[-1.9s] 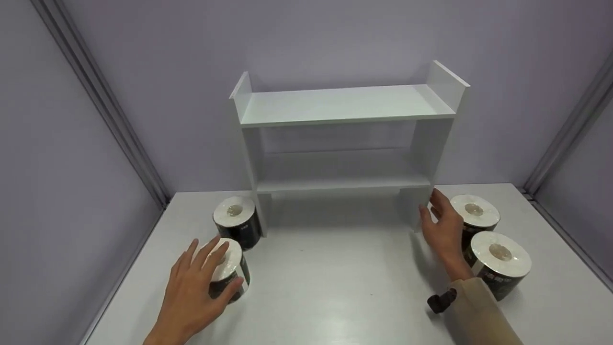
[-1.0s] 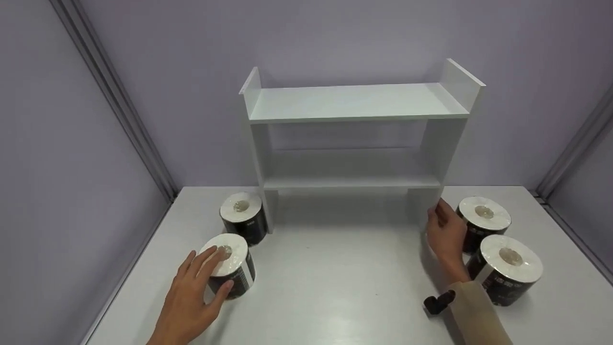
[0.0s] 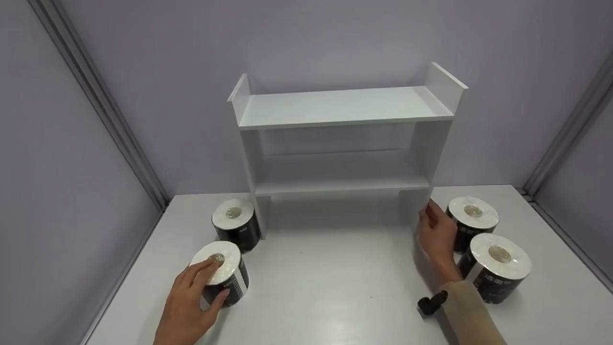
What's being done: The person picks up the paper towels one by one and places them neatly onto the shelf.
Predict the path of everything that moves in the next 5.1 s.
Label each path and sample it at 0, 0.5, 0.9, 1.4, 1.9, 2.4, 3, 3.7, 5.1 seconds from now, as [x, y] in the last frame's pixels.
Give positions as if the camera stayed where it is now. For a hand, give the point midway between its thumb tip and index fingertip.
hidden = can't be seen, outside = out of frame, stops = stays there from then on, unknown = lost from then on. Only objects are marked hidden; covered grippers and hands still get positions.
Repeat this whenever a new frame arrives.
paper towel roll in black wrapper: [220, 273] [220, 273] [220, 273] [220, 273] [227, 273] [231, 271] [237, 268] [242, 264] [249, 262]
left hand: [227, 274] [226, 277] [225, 277] [226, 277] [232, 276] [237, 275] [243, 271] [249, 268] [256, 263]

